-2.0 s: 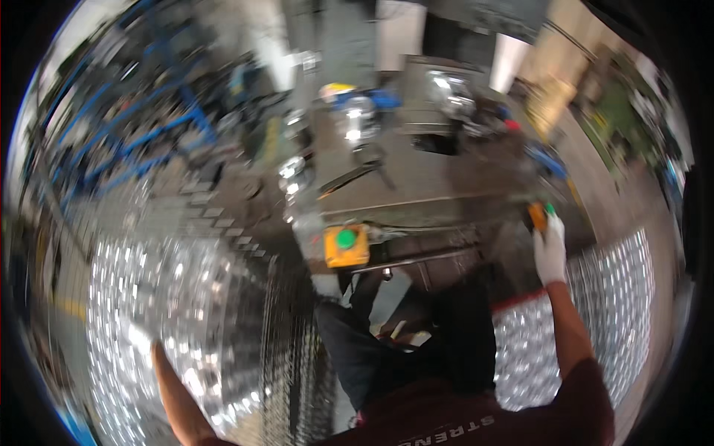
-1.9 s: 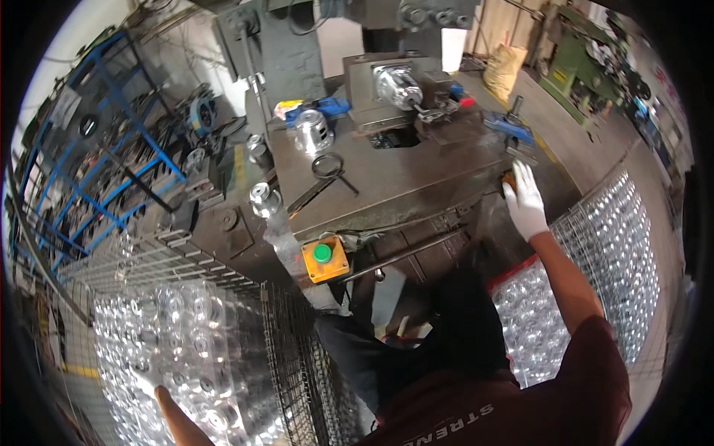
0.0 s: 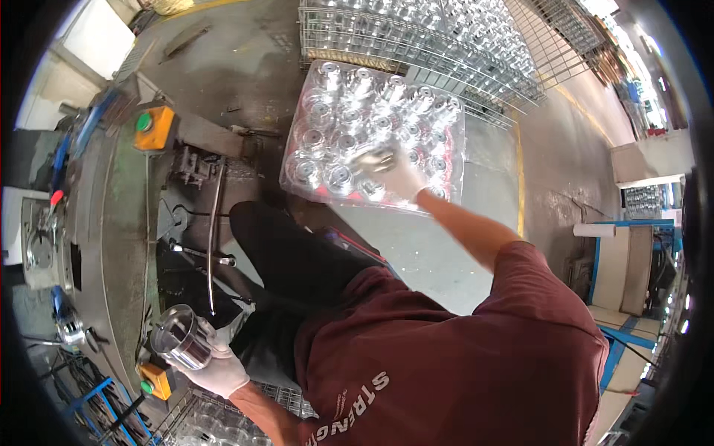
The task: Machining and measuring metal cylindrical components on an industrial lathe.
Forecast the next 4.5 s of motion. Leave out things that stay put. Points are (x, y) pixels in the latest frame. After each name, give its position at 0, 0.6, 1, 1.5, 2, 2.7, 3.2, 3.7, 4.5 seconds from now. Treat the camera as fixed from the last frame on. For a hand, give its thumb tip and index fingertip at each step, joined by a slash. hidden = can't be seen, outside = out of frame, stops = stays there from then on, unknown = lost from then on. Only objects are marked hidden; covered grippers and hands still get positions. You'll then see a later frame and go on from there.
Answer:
shiny metal cylindrical housing: (377, 159) (466, 119) hidden hidden hidden hidden hidden hidden (459, 136)
shiny metal cylindrical housing: (183, 338) (163, 282) (158, 277) (71, 277) (52, 229) (53, 229) (51, 238) (51, 238) (48, 233)
red-handled toggle clamp: (54, 207) (54, 207) (54, 207) (54, 207) (54, 207) (54, 207) (54, 207) (72, 189) (65, 180)
left hand: (174, 359)/(172, 324) (177, 279)/(159, 277) (176, 274)/(155, 273) (59, 296)/(61, 280) (41, 251)/(48, 232) (43, 254)/(54, 227) (38, 259)/(43, 240) (39, 256)/(44, 235) (163, 366)/(140, 370)
right hand: (368, 173)/(379, 160) (462, 124)/(457, 122) (462, 134)/(463, 118) (403, 141)/(403, 116) (299, 185)/(294, 163) (262, 223)/(258, 204) (147, 221)/(132, 200) (41, 168)/(57, 167) (163, 151)/(155, 109)

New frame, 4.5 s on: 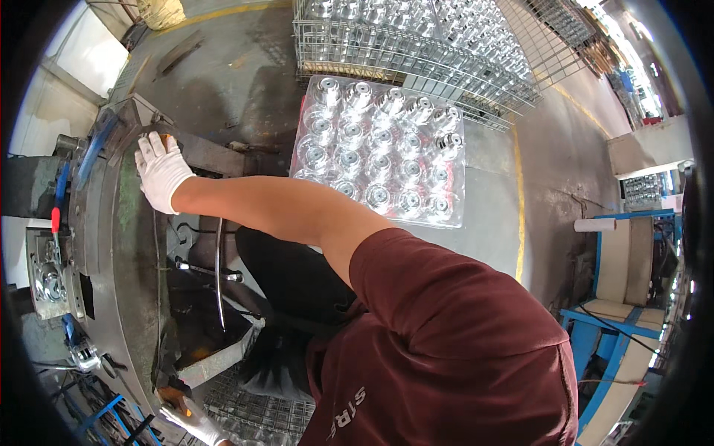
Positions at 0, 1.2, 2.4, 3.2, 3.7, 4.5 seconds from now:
shiny metal cylindrical housing: (49, 281) (49, 281) (47, 277) (416, 118) (410, 105) hidden
shiny metal cylindrical housing: hidden hidden (200, 429) (188, 329) (162, 290) (127, 321)
left hand: (180, 399)/(158, 405) outside outside/(197, 430) (186, 342)/(180, 325) (167, 315)/(152, 301) (128, 350)/(122, 324)
right hand: (152, 190)/(138, 148) (168, 160)/(156, 135) (47, 282)/(53, 245) (407, 128)/(424, 109) (399, 139)/(402, 121) (120, 296)/(121, 291)

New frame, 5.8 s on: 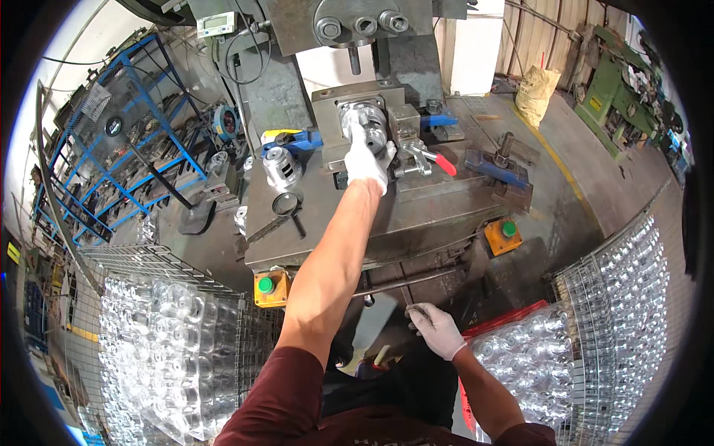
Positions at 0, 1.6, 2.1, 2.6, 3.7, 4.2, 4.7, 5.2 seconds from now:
shiny metal cylindrical housing: (367, 127) (362, 124) (362, 124) (362, 124) (485, 343) (542, 378) (545, 362) hidden
shiny metal cylindrical housing: hidden hidden hidden (126, 316) (301, 330) (356, 314) (377, 301) (360, 165)
left hand: (352, 120)/(363, 125) (290, 308)/(263, 277) (145, 313)/(126, 311) (114, 316)/(106, 315) (284, 336)/(292, 313) (325, 310)/(349, 297) (363, 308)/(365, 277) (342, 157)/(352, 153)
right hand: (413, 314)/(411, 308) (501, 228)/(514, 208) (461, 220)/(471, 190) (439, 172)/(449, 168) (477, 350)/(496, 342) (536, 382)/(549, 368) (525, 377)/(537, 363) (507, 349)/(523, 330)

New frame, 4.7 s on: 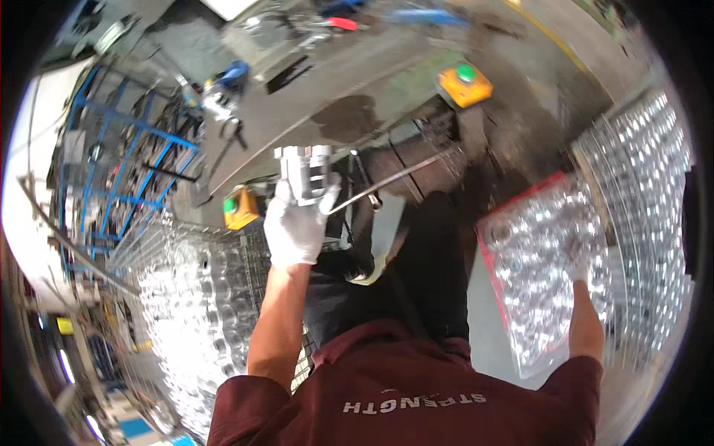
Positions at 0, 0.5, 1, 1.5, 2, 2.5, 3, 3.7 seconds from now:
shiny metal cylindrical housing: (305, 173) (266, 59) (272, 35) (266, 35) stops
red-handled toggle clamp: (332, 25) (332, 25) (332, 25) (332, 25) (342, 34) (340, 22) (340, 22) (349, 21)
left hand: (299, 187)/(297, 156) (249, 61)/(265, 55) (254, 41)/(274, 34) (255, 33)/(272, 31) (259, 32)/(280, 30) (260, 208)/(230, 191) (233, 243)/(209, 232) (165, 235)/(158, 232)
right hand: (557, 265)/(568, 248) (523, 227)/(537, 202) (455, 212)/(466, 185) (410, 156)/(416, 132) outside/(347, 4) (454, 81)/(462, 59) (477, 94)/(484, 65) (373, 23)/outside

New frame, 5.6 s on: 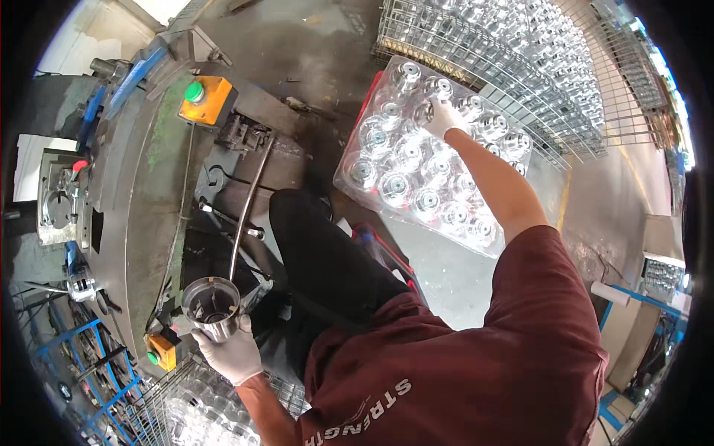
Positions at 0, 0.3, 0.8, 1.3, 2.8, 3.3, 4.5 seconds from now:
shiny metal cylindrical housing: (425, 113) (410, 110) hidden hidden hidden hidden hidden
shiny metal cylindrical housing: (212, 308) (199, 302) (161, 299) (137, 288) (68, 187) stops
red-handled toggle clamp: (76, 174) (76, 174) (76, 174) (76, 174) (79, 162) (90, 159) (90, 159)
left hand: (194, 333)/(196, 308) (193, 323)/(189, 300) (149, 331)/(149, 298) (158, 302)/(118, 300) (56, 195)/(68, 183) (68, 221)/(79, 214) (210, 443)/outside
right hand: (423, 121)/(435, 98) (411, 121)/(417, 98) (418, 120)/(421, 91) (150, 285)/(137, 257) (78, 138)/(85, 127) (85, 117)/(89, 98) (211, 133)/(193, 105)

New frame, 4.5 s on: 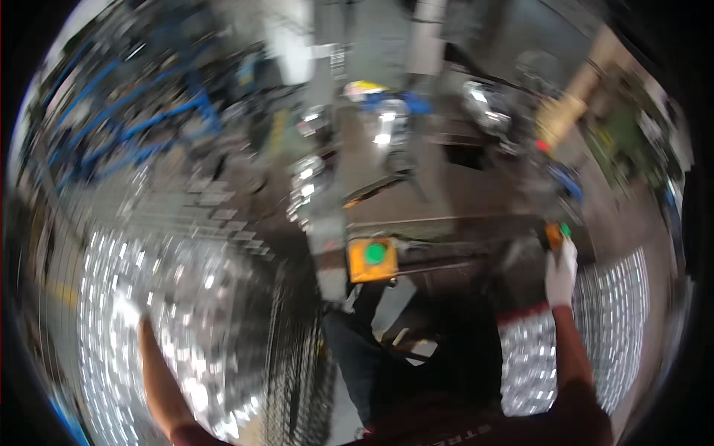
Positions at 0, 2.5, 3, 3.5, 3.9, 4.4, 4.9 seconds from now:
shiny metal cylindrical housing: (489, 108) (539, 318) hidden hidden hidden hidden hidden
shiny metal cylindrical housing: hidden (526, 289) (513, 170) (510, 113) (499, 106) (505, 112) (520, 114)
left hand: (146, 271)/(131, 269) (499, 283)/(505, 271) (499, 161)/(492, 147) (506, 105)/(496, 110) (489, 96)/(489, 100) (501, 102)/(504, 111) (410, 273)/(396, 235)
right hand: (562, 259)/(575, 241) (541, 329)/(551, 320) (541, 328)/(554, 316) (517, 327)/(524, 313) (555, 245)/(562, 228) (555, 117)/(545, 123) (576, 241)/(584, 230)

